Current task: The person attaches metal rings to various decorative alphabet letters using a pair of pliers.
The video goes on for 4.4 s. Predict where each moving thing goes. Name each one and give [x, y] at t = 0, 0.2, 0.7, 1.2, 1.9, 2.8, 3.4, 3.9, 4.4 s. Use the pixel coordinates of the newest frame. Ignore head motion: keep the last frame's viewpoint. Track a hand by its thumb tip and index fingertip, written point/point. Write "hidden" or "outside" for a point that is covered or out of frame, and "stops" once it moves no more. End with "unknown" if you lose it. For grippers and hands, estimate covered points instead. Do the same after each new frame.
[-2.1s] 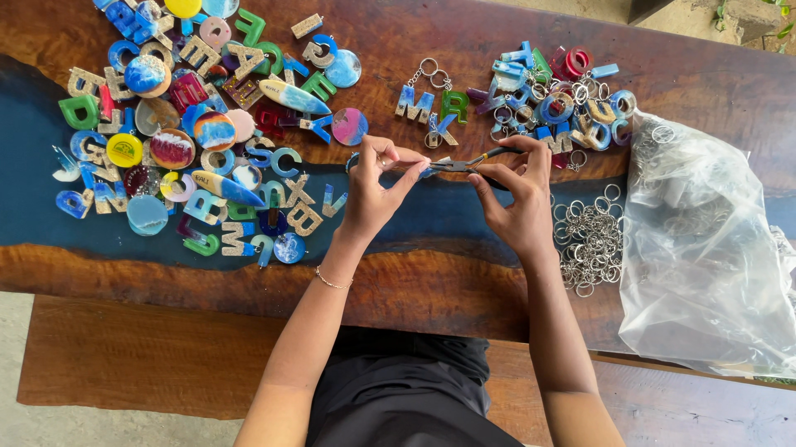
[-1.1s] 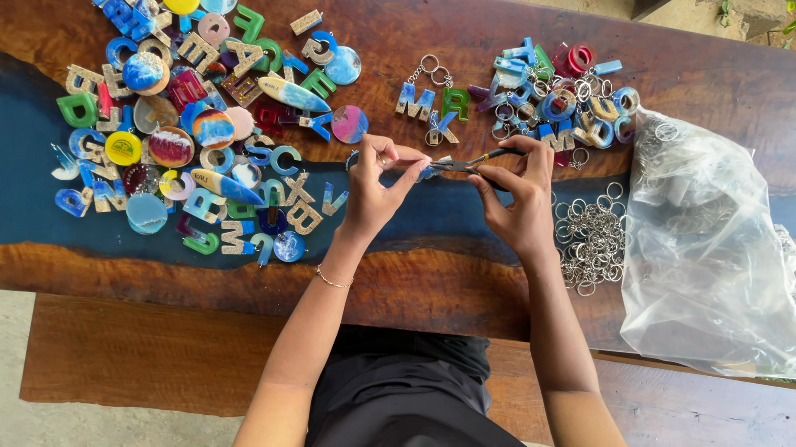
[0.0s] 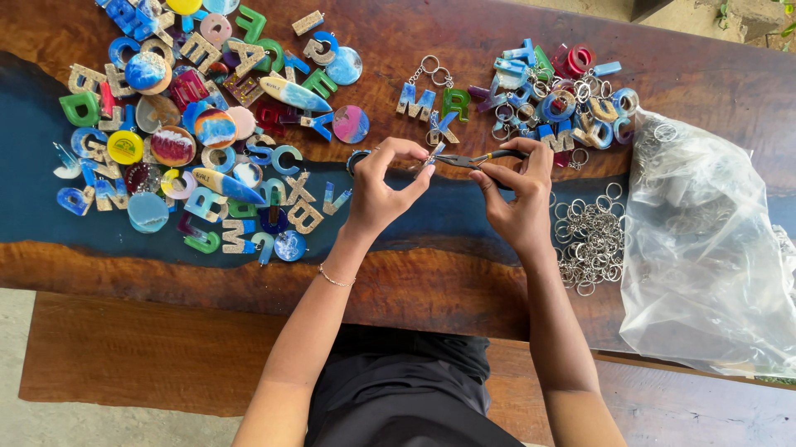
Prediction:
needle-nose pliers: [475, 163] [475, 163] [473, 164] [475, 164] [475, 166] [476, 170] [487, 163] [511, 151] [499, 152]
blue letter M with key ring: [433, 156] [436, 159] [439, 174] [442, 175] [445, 179] [446, 180] [450, 184] [465, 183] [459, 182]
left hand: [434, 165]/[423, 159] [430, 162]/[427, 161] [426, 161]/[427, 162] [429, 160]/[432, 162] [432, 165]/[432, 167] [433, 167]/[432, 171] [441, 169]/[442, 166] [426, 160]/[424, 144] [406, 156]/[397, 130]
right hand: [474, 169]/[479, 169] [474, 170]/[480, 170] [473, 168]/[479, 171] [476, 169]/[482, 170] [474, 172]/[482, 171] [476, 178]/[480, 177] [444, 194]/[494, 204] [454, 183]/[502, 195] [465, 179]/[503, 190]

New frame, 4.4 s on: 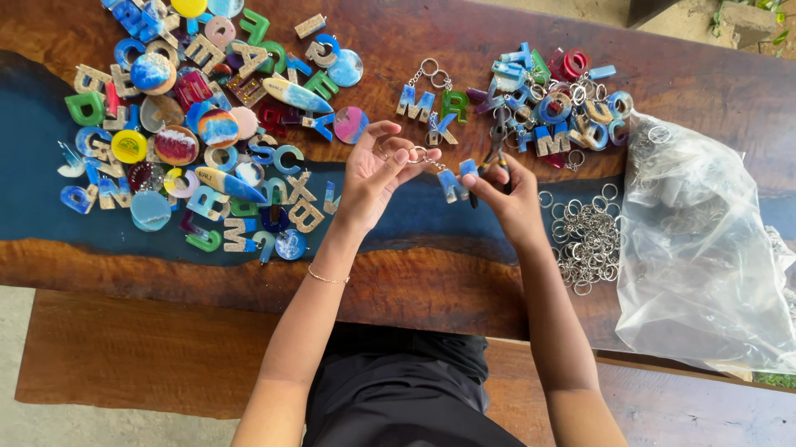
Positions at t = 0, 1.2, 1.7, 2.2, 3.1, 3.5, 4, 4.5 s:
needle-nose pliers: [496, 150] [482, 152] [481, 150] [481, 152] [480, 153] [479, 155] [491, 172] [644, 243]
blue letter M with key ring: [458, 180] [403, 118] stops
green letter E: [321, 86] [321, 86] [321, 86] [321, 86] [335, 127] [336, 136] [404, 150] [453, 194]
cream and blue surfboard charm: [297, 96] [297, 96] [297, 96] [301, 97] hidden hidden [297, 127] [297, 127]
left hand: [406, 153]/[397, 128] [381, 78]/[387, 53] [186, 98]/[202, 88] [293, 102]/[292, 81] [330, 126]/[327, 116] [349, 147]/[329, 116] [417, 155]/[407, 136] [466, 196]/[453, 174]
right hand: [464, 177]/[500, 187] [470, 166]/[471, 179] [467, 162]/[477, 184] [468, 164]/[476, 185] [466, 167]/[477, 187] [466, 168]/[476, 187] [465, 191]/[488, 205] [603, 250]/[639, 275]

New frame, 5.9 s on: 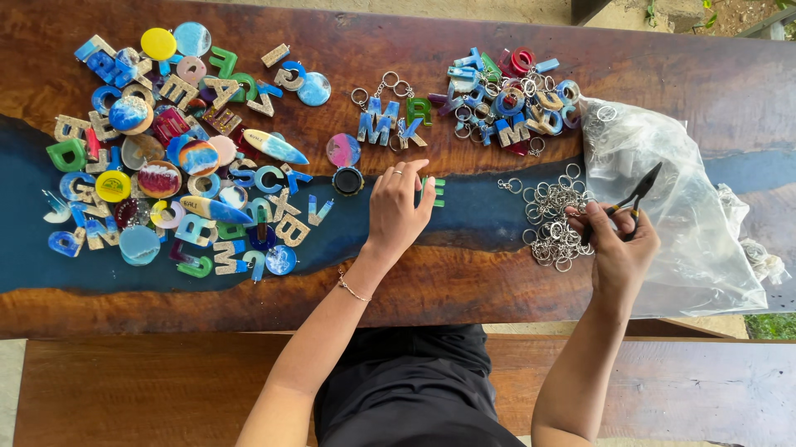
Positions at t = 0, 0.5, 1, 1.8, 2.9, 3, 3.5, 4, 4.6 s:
needle-nose pliers: [634, 199] [524, 154] [494, 134] [452, 157] [452, 161] stops
metal key ring with chain: [587, 217] [486, 175] [457, 158] [413, 158] [408, 160] stops
left hand: [430, 178]/[425, 166] [450, 192]/[462, 175] [439, 181]/[434, 156] [414, 158]/[399, 129] [408, 158]/[396, 131] [411, 159]/[398, 131] [409, 158]/[400, 132] [407, 157]/[400, 139] [410, 157]/[388, 148]
right hand: [590, 205]/[615, 229] [489, 170]/[518, 186] [462, 152]/[492, 169] [460, 155]/[455, 179] [453, 169]/[461, 174] [450, 170]/[459, 175] [452, 172]/[464, 165] [453, 169]/[448, 156] [454, 170]/[449, 157]

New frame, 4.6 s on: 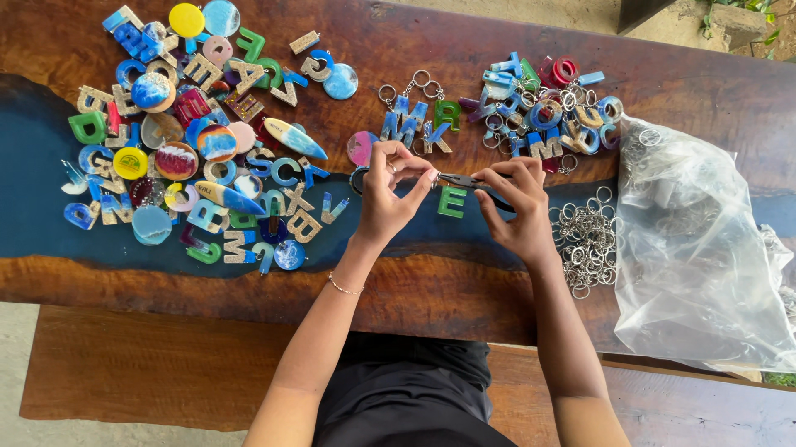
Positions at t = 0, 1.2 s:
needle-nose pliers: [475, 183] [494, 186]
left hand: [433, 170]/[411, 158] [425, 163]/[392, 158]
right hand: [477, 189]/[474, 174] [471, 191]/[488, 186]

